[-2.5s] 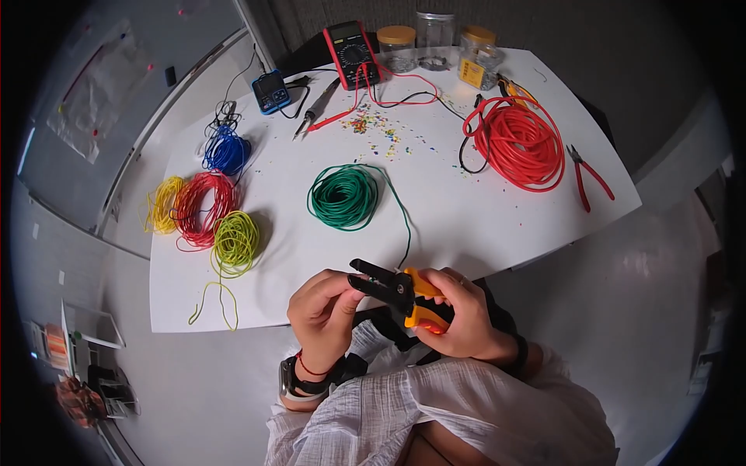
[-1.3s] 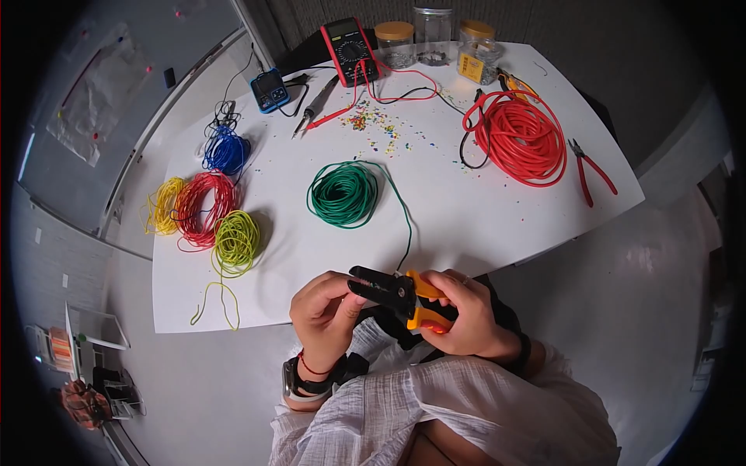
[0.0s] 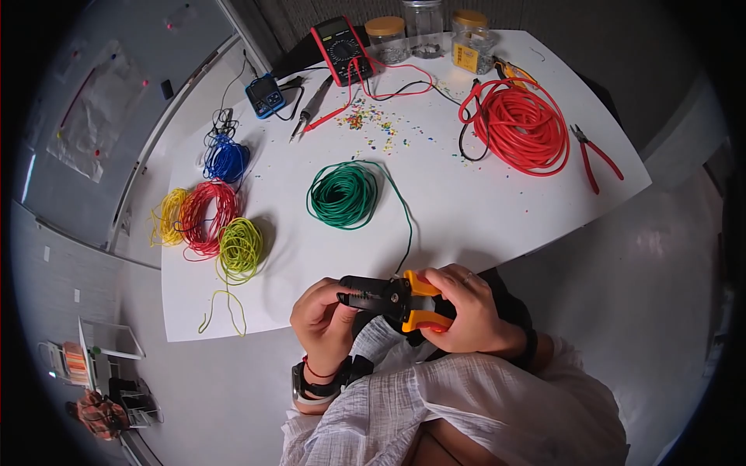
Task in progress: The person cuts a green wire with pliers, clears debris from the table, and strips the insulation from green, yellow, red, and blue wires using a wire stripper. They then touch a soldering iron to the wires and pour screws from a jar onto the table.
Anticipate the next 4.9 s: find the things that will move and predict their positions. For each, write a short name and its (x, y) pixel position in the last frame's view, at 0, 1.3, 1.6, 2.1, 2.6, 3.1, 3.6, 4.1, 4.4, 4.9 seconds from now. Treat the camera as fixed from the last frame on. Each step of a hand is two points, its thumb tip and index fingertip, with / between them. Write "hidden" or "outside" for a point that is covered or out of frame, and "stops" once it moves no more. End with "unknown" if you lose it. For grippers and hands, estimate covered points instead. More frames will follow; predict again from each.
yellow-handled wire stripper: (402, 302) (400, 304) (399, 304) (401, 304) (399, 301) (415, 291) (425, 291) (428, 298) (424, 295) (432, 291)
dark green wire coil: (344, 195) (344, 194) (343, 195) (343, 195) (339, 196) (320, 203) (304, 213) (302, 214) (298, 215) (304, 210)
left hand: (360, 297)/(354, 292) (358, 299)/(354, 294) (359, 300)/(354, 294) (360, 302)/(358, 295) (349, 299)/(350, 300) (356, 300)/(352, 302) (360, 307)/(360, 310) (359, 312)/(352, 316) (351, 302)/(348, 306) (361, 309)/(356, 312)
right hand: (421, 323)/(423, 272) (419, 327)/(420, 277) (419, 327)/(419, 278) (420, 323)/(423, 277) (420, 323)/(409, 280) (435, 317)/(431, 272) (440, 312)/(437, 274) (443, 319)/(441, 279) (435, 321)/(426, 283) (446, 304)/(447, 270)

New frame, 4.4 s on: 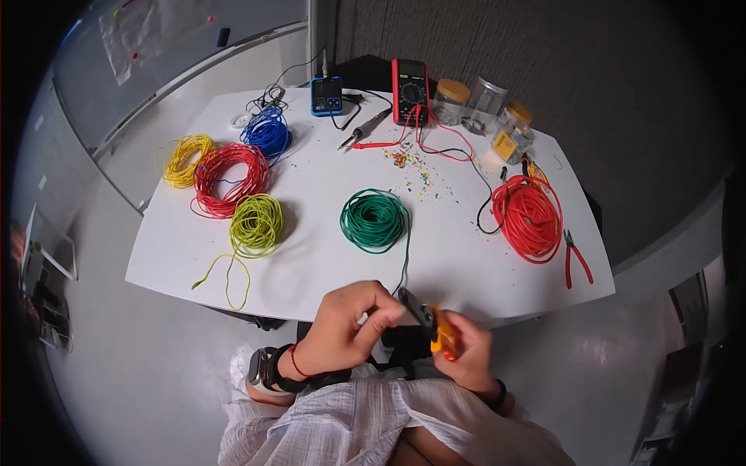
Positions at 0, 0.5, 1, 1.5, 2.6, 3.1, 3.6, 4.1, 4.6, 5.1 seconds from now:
yellow-handled wire stripper: (431, 324) (440, 322) (445, 323) (444, 314) (480, 281) (447, 287) (437, 296) (424, 311) (424, 314) (424, 319)
dark green wire coil: (374, 220) (378, 218) (379, 219) (376, 219) (386, 217) (391, 217) (390, 217) stops
left hand: (396, 309)/(387, 312) (399, 317)/(389, 320) (404, 315)/(394, 320) (407, 306)/(398, 311) (393, 270)/(392, 273) (395, 281)/(397, 279) (397, 288)/(398, 284) (403, 288)/(398, 287) (408, 295)/(405, 295) (406, 299)/(403, 299)
right hand: (434, 348)/(436, 315) (445, 337)/(461, 308) (452, 337)/(468, 308) (444, 340)/(456, 304) (474, 330)/(460, 287) (458, 341)/(424, 310) (452, 348)/(411, 314) (431, 359)/(405, 318) (428, 361)/(404, 319) (425, 367)/(410, 319)

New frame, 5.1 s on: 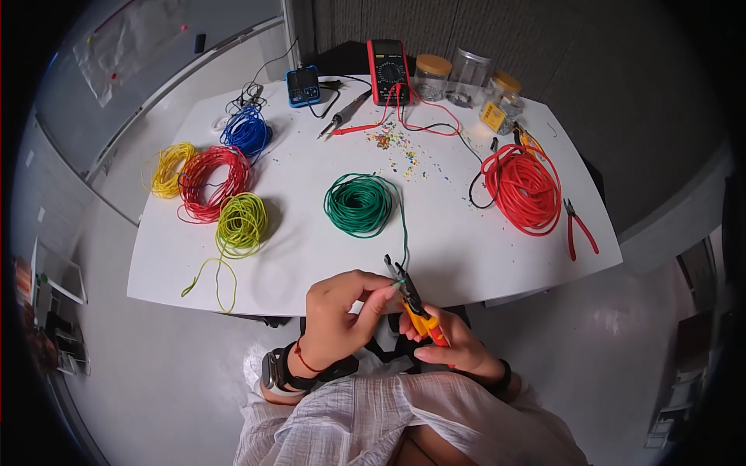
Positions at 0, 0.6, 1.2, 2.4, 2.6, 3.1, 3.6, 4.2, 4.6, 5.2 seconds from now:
yellow-handled wire stripper: (415, 306) (419, 302) (427, 311) (419, 317) (419, 317) (417, 316) (415, 316) (417, 317) (429, 316) (436, 322)
left hand: (389, 288)/(385, 288) (383, 293)/(382, 290) (372, 294)/(375, 290) (373, 294)/(371, 287) (374, 295)/(373, 287) (375, 298)/(375, 290) (373, 295)/(370, 289) (371, 296)/(371, 291) (374, 300)/(372, 302) (380, 302)/(379, 300)
right hand: (418, 357)/(401, 307) (426, 353)/(399, 312) (424, 339)/(437, 296) (417, 347)/(428, 303) (417, 347)/(428, 304) (417, 346)/(429, 302) (418, 346)/(429, 301) (423, 347)/(426, 305) (438, 340)/(443, 299) (444, 352)/(440, 313)

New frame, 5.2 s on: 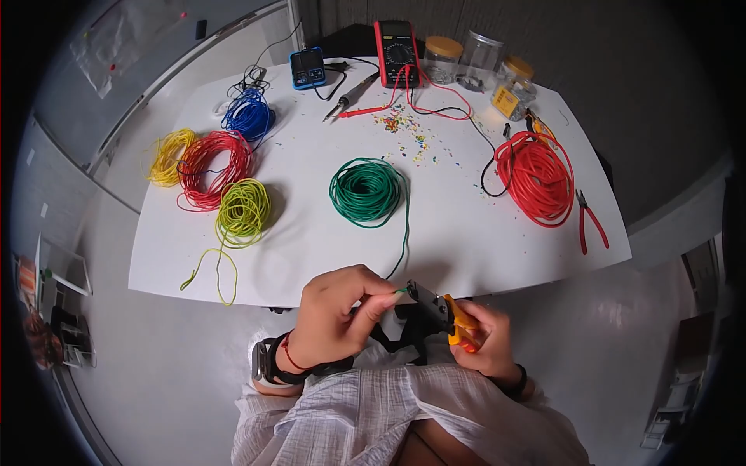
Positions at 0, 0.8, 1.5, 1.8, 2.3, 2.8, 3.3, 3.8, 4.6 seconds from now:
yellow-handled wire stripper: (445, 316) (591, 268) (442, 296) (439, 302) (415, 304) (412, 302) (411, 302) (413, 305) (418, 306)
left hand: (390, 297)/(388, 295) (336, 262)/(338, 270) (366, 270)/(371, 274) (371, 285)/(376, 280) (375, 297)/(375, 287) (367, 289)/(368, 282) (366, 290)/(367, 282) (368, 292)/(368, 284) (372, 296)/(375, 292)
right hand: (453, 347)/(450, 307) (563, 282)/(569, 264) (441, 325)/(458, 275) (437, 332)/(452, 285) (415, 333)/(437, 280) (415, 333)/(433, 278) (416, 330)/(434, 280) (417, 333)/(435, 281) (426, 329)/(442, 284)

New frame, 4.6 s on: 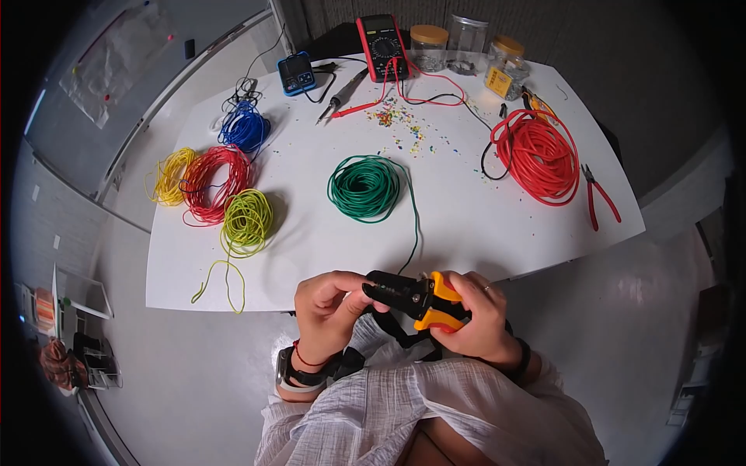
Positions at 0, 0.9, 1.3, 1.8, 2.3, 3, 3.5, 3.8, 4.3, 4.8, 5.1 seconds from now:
yellow-handled wire stripper: (422, 299) (440, 304) (446, 303) (448, 299) (452, 294) (448, 289) (449, 288) (456, 285) stops
dark green wire coil: (365, 188) (364, 187) (361, 189) (350, 190) (346, 191) (346, 191) (344, 192) (345, 192) (348, 191) (351, 190) (354, 186)
left hand: (370, 293)/(373, 289) (389, 296)/(386, 301) (389, 300)/(388, 304) (394, 286)/(391, 291) (385, 287)/(381, 294) (385, 277)/(381, 284) (387, 275)/(384, 281) (388, 281)/(386, 286) (388, 271)/(384, 278) (387, 279)/(385, 287) (388, 276)/(384, 278)
right hand: (433, 322)/(444, 275) (449, 333)/(455, 287) (451, 328)/(463, 284) (447, 340)/(444, 293) (456, 316)/(467, 275) (453, 322)/(457, 281) (454, 317)/(458, 280) (462, 312)/(474, 273) (455, 315)/(461, 276) (465, 309)/(477, 272) (469, 312)/(470, 271)

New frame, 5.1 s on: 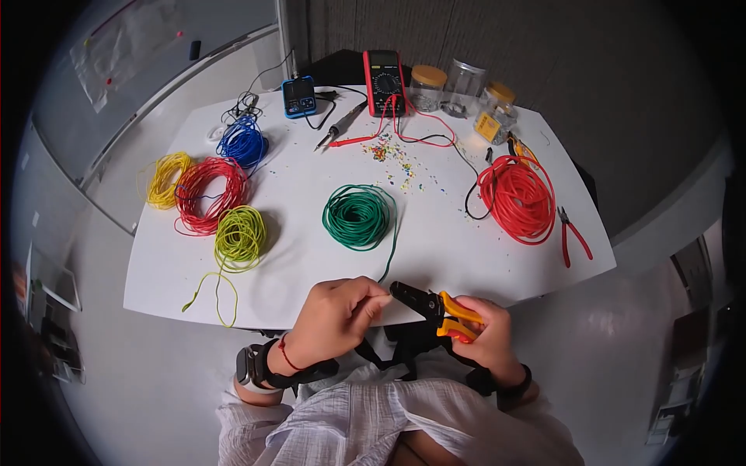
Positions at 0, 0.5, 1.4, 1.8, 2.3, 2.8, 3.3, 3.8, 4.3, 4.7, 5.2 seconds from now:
yellow-handled wire stripper: (436, 310) (551, 264) (434, 300) (433, 300) (421, 324) (420, 327) (422, 323) (427, 325) (483, 282) (472, 274) (453, 281)
left hand: (383, 300)/(380, 303) (351, 276)/(352, 283) (369, 283)/(373, 285) (370, 295)/(372, 292) (365, 305)/(365, 300) (346, 317)/(348, 322) (365, 340)/(358, 341) (352, 326)/(347, 327) (337, 308)/(336, 301) (316, 291)/(312, 282) (307, 281)/(305, 276)
right hand: (451, 337)/(453, 300) (524, 290)/(517, 272) (460, 347)/(407, 319) (464, 344)/(406, 322) (427, 364)/(410, 318) (439, 345)/(449, 298) (443, 342)/(451, 297) (447, 343)/(457, 299) (485, 311)/(503, 271) (479, 304)/(494, 262) (460, 309)/(474, 268)

